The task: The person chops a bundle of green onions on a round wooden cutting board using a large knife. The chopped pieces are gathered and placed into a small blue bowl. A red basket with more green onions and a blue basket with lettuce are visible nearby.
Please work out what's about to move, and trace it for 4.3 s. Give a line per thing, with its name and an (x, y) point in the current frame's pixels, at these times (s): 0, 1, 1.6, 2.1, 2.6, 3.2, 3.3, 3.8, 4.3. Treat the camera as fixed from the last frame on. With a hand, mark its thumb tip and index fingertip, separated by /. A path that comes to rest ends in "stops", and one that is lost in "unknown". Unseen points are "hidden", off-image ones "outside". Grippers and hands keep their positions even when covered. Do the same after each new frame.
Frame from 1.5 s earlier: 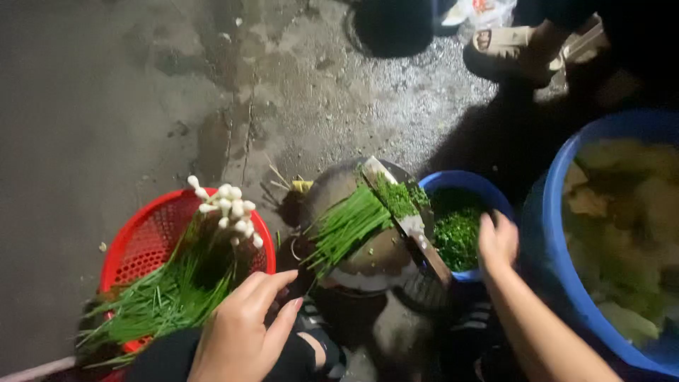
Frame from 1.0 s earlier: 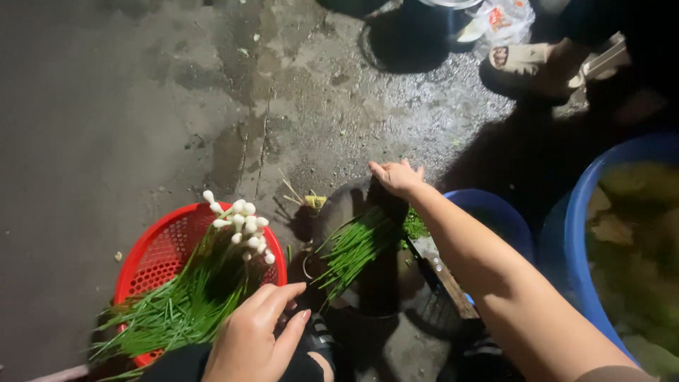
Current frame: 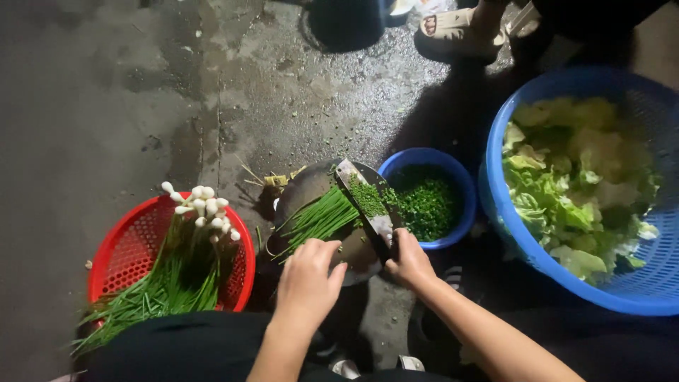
large kitchen knife: (377, 220) (483, 203) (460, 188) (434, 215) (409, 207) (409, 207) (413, 206) (403, 219) (396, 218)
pile of chopped green onion: (368, 198) (435, 195) hidden hidden hidden hidden hidden hidden hidden
left hand: (343, 267)/(338, 246) (448, 237)/(422, 205) (446, 208)/(432, 190) (355, 233)/(325, 189) (352, 232)/(342, 197) (353, 225)/(347, 201) (354, 223)/(349, 206) (351, 214)/(342, 191) (347, 214)/(340, 194)
right hand: (390, 261)/(394, 239) (440, 263)/(443, 236) (436, 262)/(438, 234) (427, 262)/(423, 243) (403, 255)/(399, 233) (400, 252)/(395, 233) (404, 255)/(398, 230) (406, 268)/(397, 241) (402, 269)/(395, 247)

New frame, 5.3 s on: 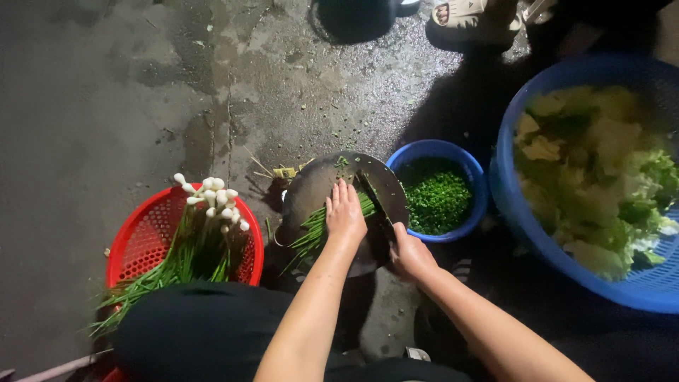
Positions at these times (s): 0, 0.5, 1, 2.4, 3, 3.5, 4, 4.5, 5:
large kitchen knife: (381, 215) (388, 222) (384, 221) (384, 224) (386, 222) (372, 208) (390, 224) (379, 209) (373, 200)
right hand: (393, 247)/(393, 236) (398, 257)/(396, 239) (396, 254)/(392, 237) (396, 259)/(394, 245) (398, 254)/(395, 240) (380, 228)/(383, 227) (403, 261)/(400, 248) (391, 242)/(391, 228) (379, 225)/(380, 213)

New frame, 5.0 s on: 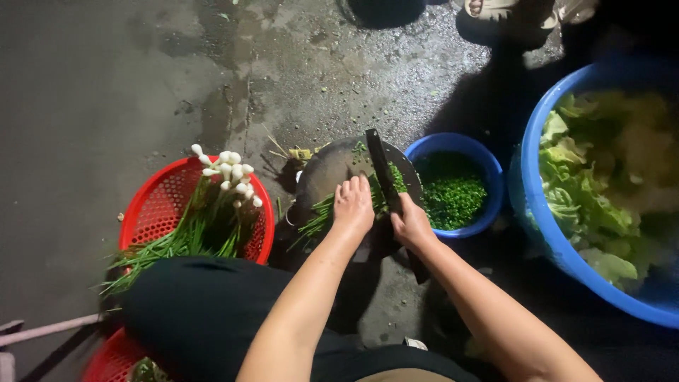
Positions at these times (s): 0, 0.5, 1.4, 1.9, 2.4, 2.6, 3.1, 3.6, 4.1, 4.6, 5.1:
large kitchen knife: (388, 188) (396, 208) (398, 209) (375, 196) (393, 210) (399, 206) (392, 213) (392, 212) (380, 200) (390, 207) (397, 210)
right hand: (392, 213)/(394, 201) (404, 241)/(404, 227) (407, 249)/(408, 229) (391, 225)/(389, 215) (406, 242)/(405, 232) (409, 245)/(408, 229) (401, 246)/(399, 229) (403, 246)/(401, 230) (395, 229)/(391, 218) (399, 242)/(399, 227) (405, 246)/(407, 231)

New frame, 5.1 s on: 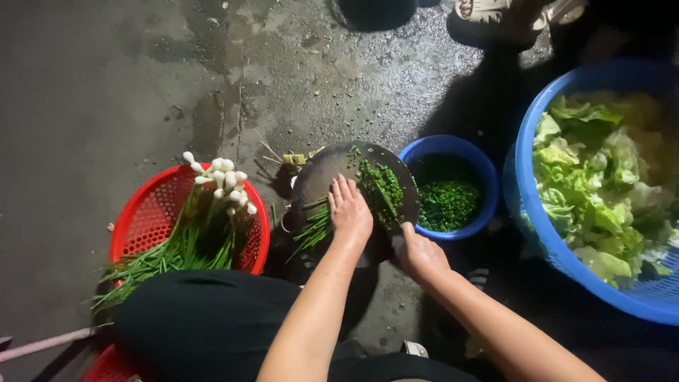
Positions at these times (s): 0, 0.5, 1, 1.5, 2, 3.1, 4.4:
large kitchen knife: (394, 214) (369, 200) (386, 214) (392, 206) (392, 219) (380, 205) (382, 210)
right hand: (403, 251)/(404, 235) (386, 224)/(383, 217) (397, 249)/(395, 234) (402, 239)/(404, 227) (406, 252)/(401, 237) (395, 239)/(394, 227) (395, 242)/(393, 227)

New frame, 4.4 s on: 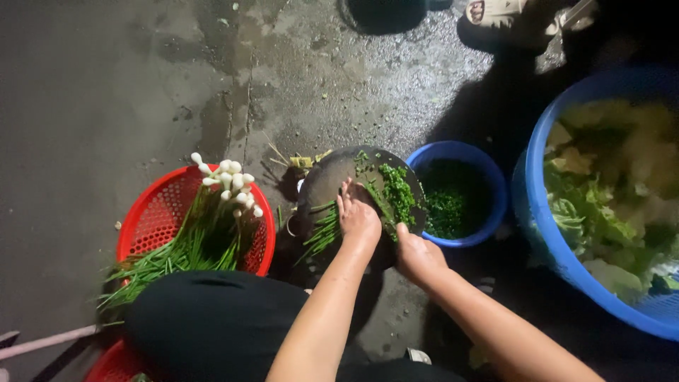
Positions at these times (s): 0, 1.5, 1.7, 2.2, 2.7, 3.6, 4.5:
large kitchen knife: (389, 215) (395, 195) (387, 198) (426, 245) (408, 219) (377, 203) (392, 221)
right hand: (402, 249)/(400, 233) (401, 228)/(403, 210) (391, 220)/(392, 205) (457, 277)/(450, 259) (421, 255)/(417, 238) (393, 233)/(391, 218) (405, 256)/(403, 240)

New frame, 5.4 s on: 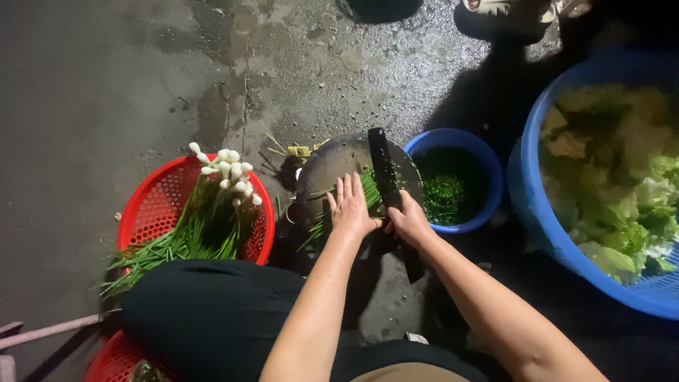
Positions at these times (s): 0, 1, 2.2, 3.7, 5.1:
large kitchen knife: (388, 189) (393, 210) stops
left hand: (380, 226)/(354, 174) (373, 211)/(355, 186) (360, 199)/(353, 176) (359, 201)/(353, 177) (365, 199)/(359, 177)
right hand: (390, 211)/(386, 199) (405, 237)/(399, 220) (406, 240)/(405, 224) (409, 246)/(408, 229) (410, 242)/(407, 223)

